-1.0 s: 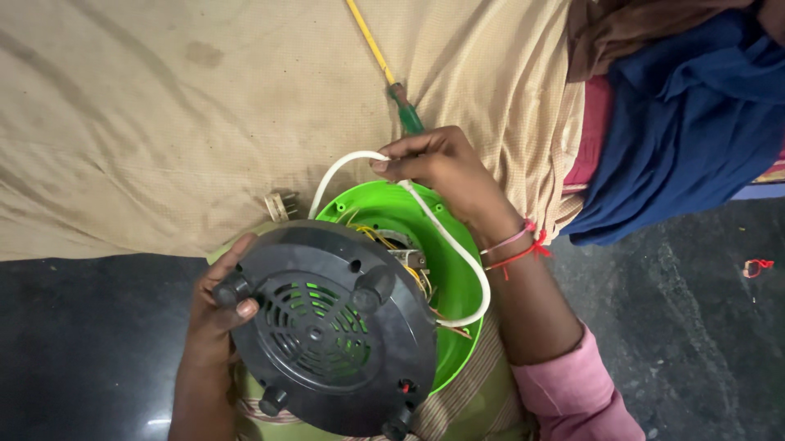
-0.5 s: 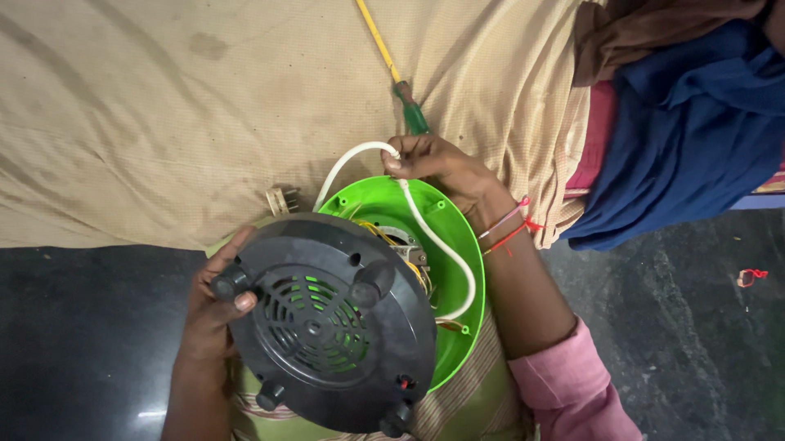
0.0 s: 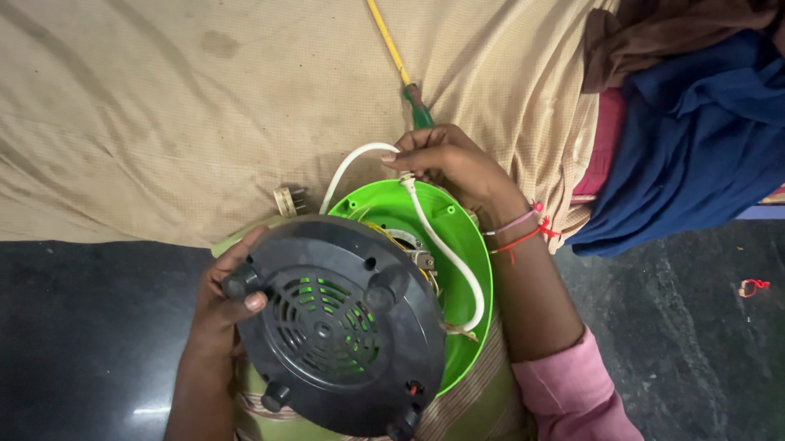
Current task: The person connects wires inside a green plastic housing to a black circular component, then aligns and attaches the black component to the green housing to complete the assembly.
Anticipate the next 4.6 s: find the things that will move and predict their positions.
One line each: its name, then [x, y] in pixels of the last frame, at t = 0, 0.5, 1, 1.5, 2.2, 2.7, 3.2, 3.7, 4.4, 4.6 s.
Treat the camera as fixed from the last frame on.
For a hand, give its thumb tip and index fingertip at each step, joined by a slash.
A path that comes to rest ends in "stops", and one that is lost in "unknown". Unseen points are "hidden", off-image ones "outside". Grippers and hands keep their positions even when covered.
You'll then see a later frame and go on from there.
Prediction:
black round vented base cover: [337, 326] [337, 332] [336, 324] [340, 323] [336, 310] [319, 298] [317, 293] [361, 291] [385, 276] [403, 274]
green plastic motor housing: [415, 276] [414, 278] [415, 273] [413, 275] [413, 286] [413, 286] [413, 286] [413, 286] [403, 300] [406, 292]
white power cord with plug: [397, 153] [400, 155] [404, 150] [404, 154] [404, 155] [427, 172] [420, 161] [407, 154] stops
left hand: [262, 300]/[263, 235] [266, 304]/[265, 235] [260, 297]/[263, 230] [270, 296]/[268, 232] [263, 280]/[266, 218] [239, 271]/[257, 213] [238, 264]/[256, 226] [299, 246]/[298, 199] [318, 213]/[317, 182] [349, 219]/[337, 173]
right hand: [391, 161]/[398, 169] [392, 168]/[403, 177] [399, 158]/[406, 163] [394, 166]/[410, 167] [451, 164]/[436, 148] [443, 301]/[432, 277] [456, 297]/[438, 268] [483, 284]/[454, 256] [489, 290]/[484, 224] [491, 277]/[494, 229]

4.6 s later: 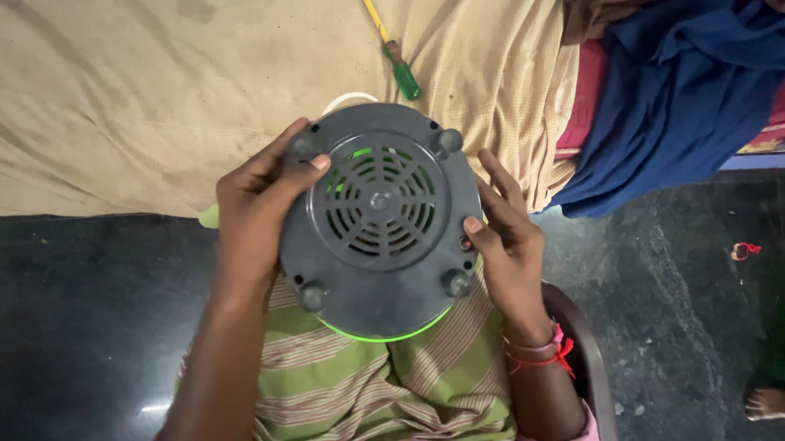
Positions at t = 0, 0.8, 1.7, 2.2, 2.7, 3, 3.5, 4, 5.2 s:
left hand: [320, 162]/[309, 123] [312, 152]/[320, 133] [314, 154]/[312, 133] [321, 170]/[318, 134] [328, 168]/[325, 139] [338, 173]/[325, 133] [278, 131]/[316, 119] [267, 135]/[315, 121] [284, 175]/[312, 142]
right hand: [467, 221]/[470, 175] [469, 245]/[472, 186] [459, 258]/[462, 251] [452, 225]/[473, 200] [448, 217]/[461, 204] [462, 209]/[463, 206] [503, 167]/[461, 129] [522, 174]/[463, 130] [446, 197]/[456, 145]

